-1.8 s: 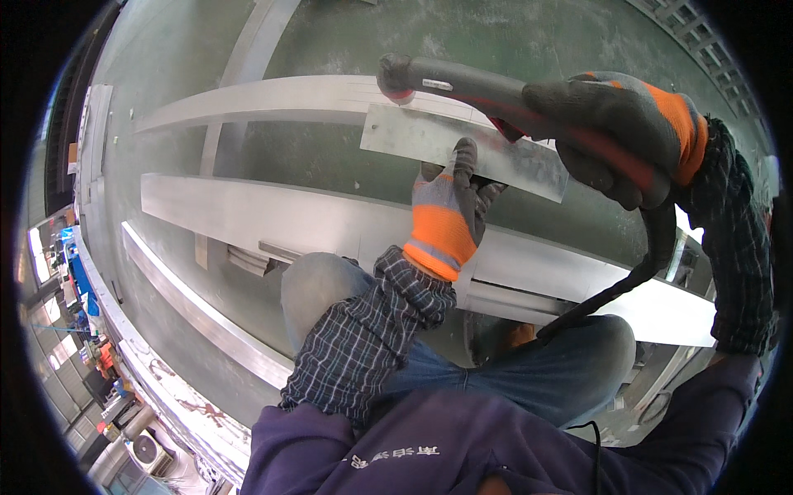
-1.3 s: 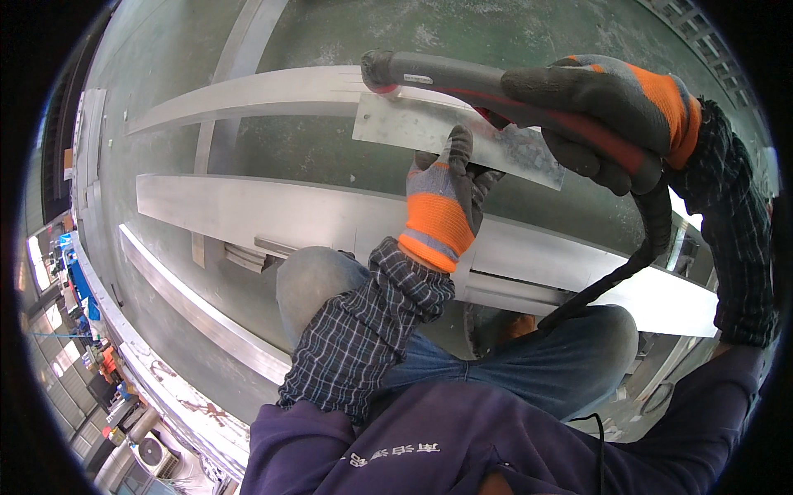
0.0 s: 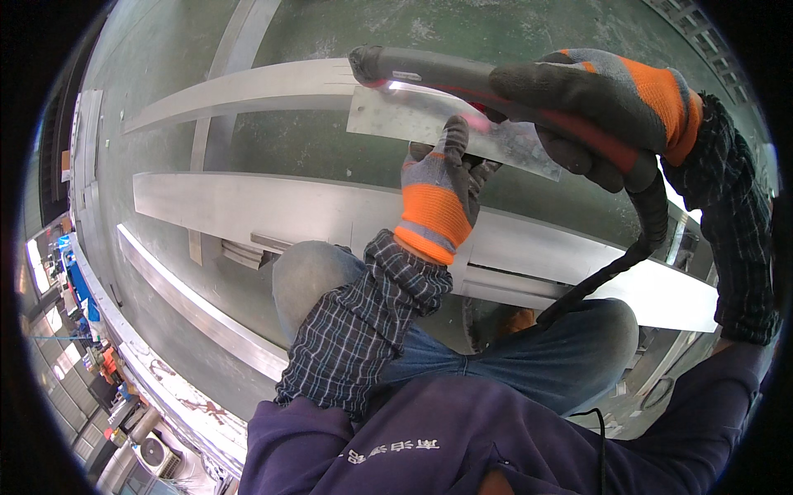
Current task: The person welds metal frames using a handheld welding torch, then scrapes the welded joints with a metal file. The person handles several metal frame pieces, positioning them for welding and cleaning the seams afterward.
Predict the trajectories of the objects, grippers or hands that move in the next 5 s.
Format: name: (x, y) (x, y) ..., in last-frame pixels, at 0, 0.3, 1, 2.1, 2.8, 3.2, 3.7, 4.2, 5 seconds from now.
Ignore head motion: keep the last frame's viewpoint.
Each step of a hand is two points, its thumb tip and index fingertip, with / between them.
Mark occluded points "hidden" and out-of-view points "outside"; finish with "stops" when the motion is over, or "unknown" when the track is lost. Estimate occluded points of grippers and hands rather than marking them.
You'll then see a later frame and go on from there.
gray and red handheld torch: (496, 89) (506, 95) (525, 101) (557, 118) (576, 127) (585, 133) (592, 137) (603, 145) (620, 155)
right hand: (540, 90)/(493, 92) (554, 100)/(511, 114) (585, 125)/(526, 106) (596, 130)/(572, 152) (627, 156)/(585, 158) (638, 162)/(587, 153) (644, 189)/(597, 149) (656, 181)/(607, 165) (668, 199)/(627, 171)

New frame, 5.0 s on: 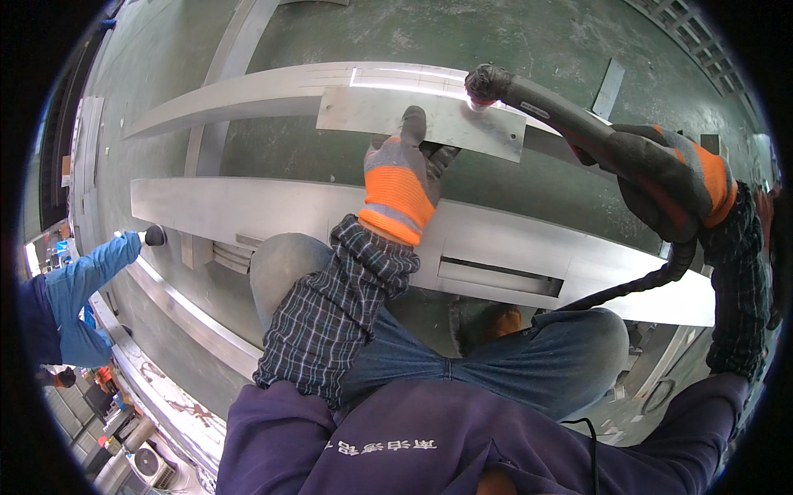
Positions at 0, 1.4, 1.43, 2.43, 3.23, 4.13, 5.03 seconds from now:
gray and red handheld torch: (590, 134) (659, 88) (656, 84) (629, 94) (386, 188) (364, 294) hidden
rectangular metal guide plate: (421, 119) (423, 136) (419, 139) (421, 219) stops
long flat metal file: (260, 243) (260, 243) (260, 243) (260, 243) (304, 249) (207, 285) (273, 151)
left hand: (417, 109)/(410, 119) (413, 133)/(423, 131) (417, 142)/(424, 138) (376, 268)/(354, 224) (343, 260)/(328, 238) (205, 263)/(212, 248) (273, 141)/(284, 122)
right hand: (644, 171)/(600, 152) (670, 131)/(652, 133) (667, 128)/(653, 133) (621, 110)/(613, 112) (404, 204)/(416, 195) (376, 308)/(368, 286) (387, 154)/(368, 170)

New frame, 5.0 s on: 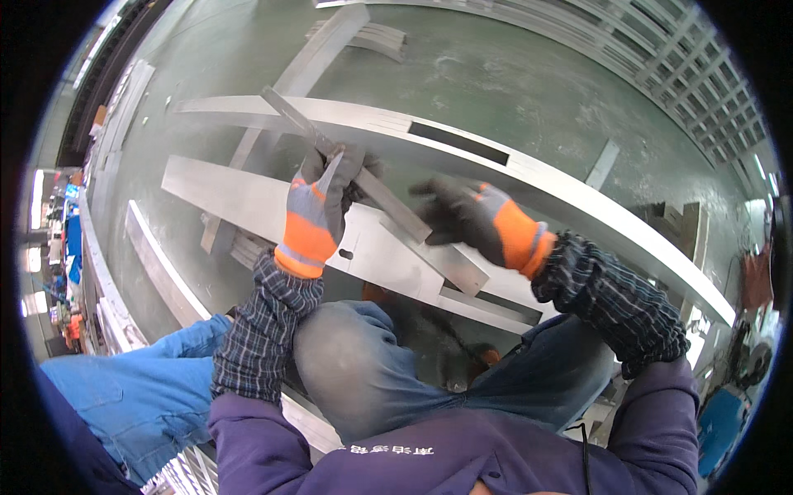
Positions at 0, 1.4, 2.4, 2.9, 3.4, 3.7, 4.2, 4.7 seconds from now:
long flat metal file: (347, 167) (540, 192) (521, 180) (547, 196) (551, 194) (543, 192) (566, 208) (592, 216)
long slotted aluminum beam: (440, 144) (441, 169) (452, 168) (452, 170) (445, 168) stops
left hand: (355, 159)/(360, 149) (373, 155)/(362, 117) (374, 155)/(364, 118) (375, 154)/(365, 116) (372, 154)/(362, 118) stops
right hand: (429, 188)/(408, 199) (539, 179)/(549, 195) (500, 153)/(511, 164) (529, 171)/(539, 183) (558, 183)/(563, 193) (551, 174)/(556, 185) (559, 180)/(562, 191) (587, 190)/(583, 191)

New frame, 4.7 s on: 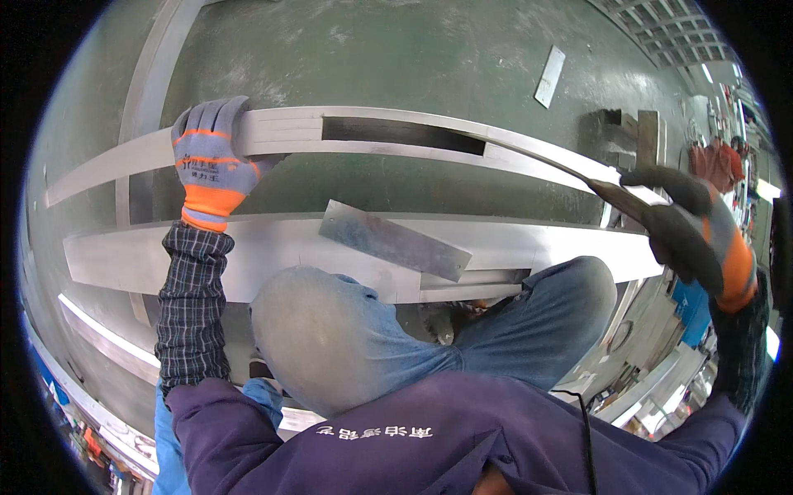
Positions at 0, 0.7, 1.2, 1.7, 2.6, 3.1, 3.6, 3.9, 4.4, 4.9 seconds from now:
long flat metal file: (601, 189) (526, 205) (555, 198) (588, 219) (476, 171) (458, 179) (578, 218) (534, 189) (520, 213) (716, 172)
long slotted aluminum beam: (378, 131) (382, 133) (377, 133) (377, 134) (378, 131) (372, 132) (376, 128) (381, 131) (369, 137) (397, 83)
left hand: (273, 146)/(248, 103) (266, 149)/(249, 106) (267, 153)/(248, 107) (266, 153)/(248, 108) (265, 152)/(249, 108) (260, 159)/(249, 118) (261, 158)/(249, 113) (265, 155)/(250, 112) (252, 164)/(247, 118) (270, 104)/(255, 61)
right hand: (630, 198)/(605, 175) (540, 231)/(535, 233) (578, 225)/(566, 217) (606, 238)/(592, 231) (500, 185)/(497, 194) (482, 198)/(478, 195) (593, 233)/(572, 224) (550, 201)/(538, 198) (538, 228)/(521, 222) (699, 183)/(683, 132)

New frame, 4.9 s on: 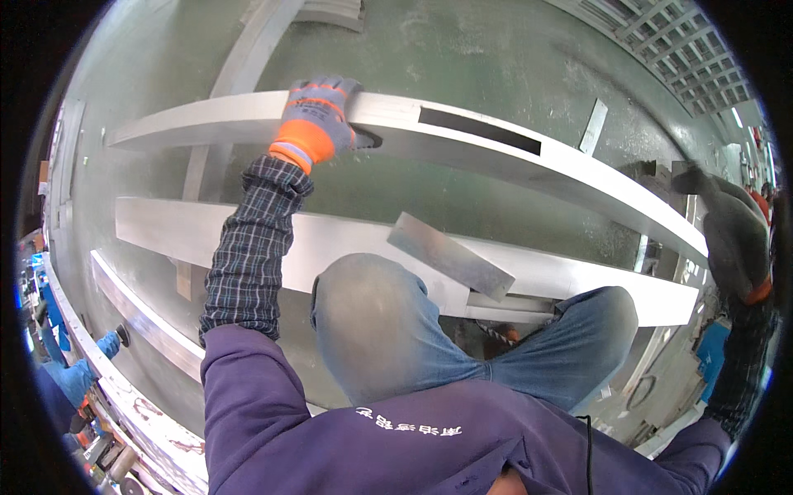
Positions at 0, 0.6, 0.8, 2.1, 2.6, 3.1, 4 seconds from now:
long flat metal file: (706, 204) (641, 189) (637, 192) (592, 234) (504, 200) (491, 196) (472, 196)
long slotted aluminum beam: (458, 134) (443, 125) (441, 124) (441, 164) (441, 163) (445, 164) (447, 165)
left hand: (352, 137)/(342, 96) (365, 120)/(348, 74) (364, 119)/(345, 70) (349, 165)/(337, 125) (354, 164)/(339, 123) (353, 168)/(343, 128) (353, 164)/(346, 125)
right hand: (692, 216)/(679, 175) (629, 201)/(617, 192) (629, 199)/(617, 190) (613, 251)/(591, 223) (517, 215)/(488, 188) (505, 208)/(484, 186) (490, 217)/(474, 193)

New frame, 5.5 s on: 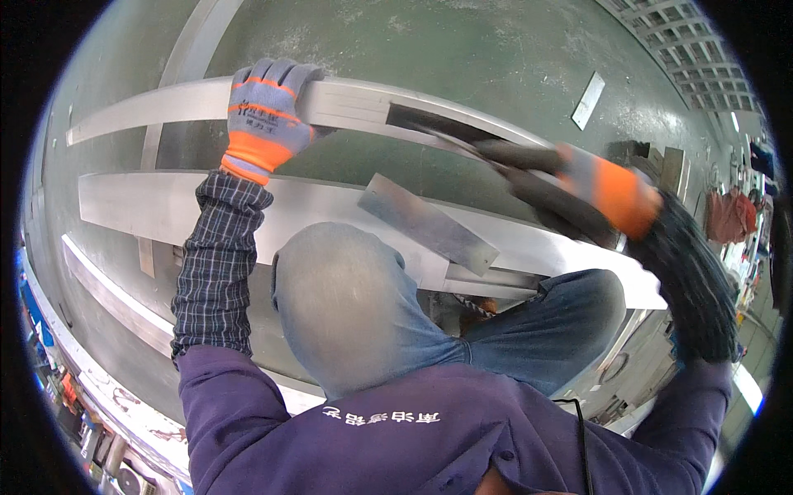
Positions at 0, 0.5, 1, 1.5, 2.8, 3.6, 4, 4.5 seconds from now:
long flat metal file: (502, 167) (500, 173) (585, 213) (603, 226) (535, 173) (546, 184) (551, 197) (503, 174)
left hand: (326, 120)/(318, 74) (310, 124)/(311, 80) (310, 121)/(310, 77) (314, 114)/(310, 72) (319, 107)/(315, 62) (320, 114)/(317, 69) (315, 117)/(314, 74) (315, 118)/(316, 78)
right hand: (521, 187)/(494, 161) (531, 193)/(504, 170) (603, 224)/(575, 196) (617, 238)/(590, 211) (555, 185)/(534, 172) (557, 197)/(539, 172) (571, 207)/(543, 187) (518, 184)/(490, 164)

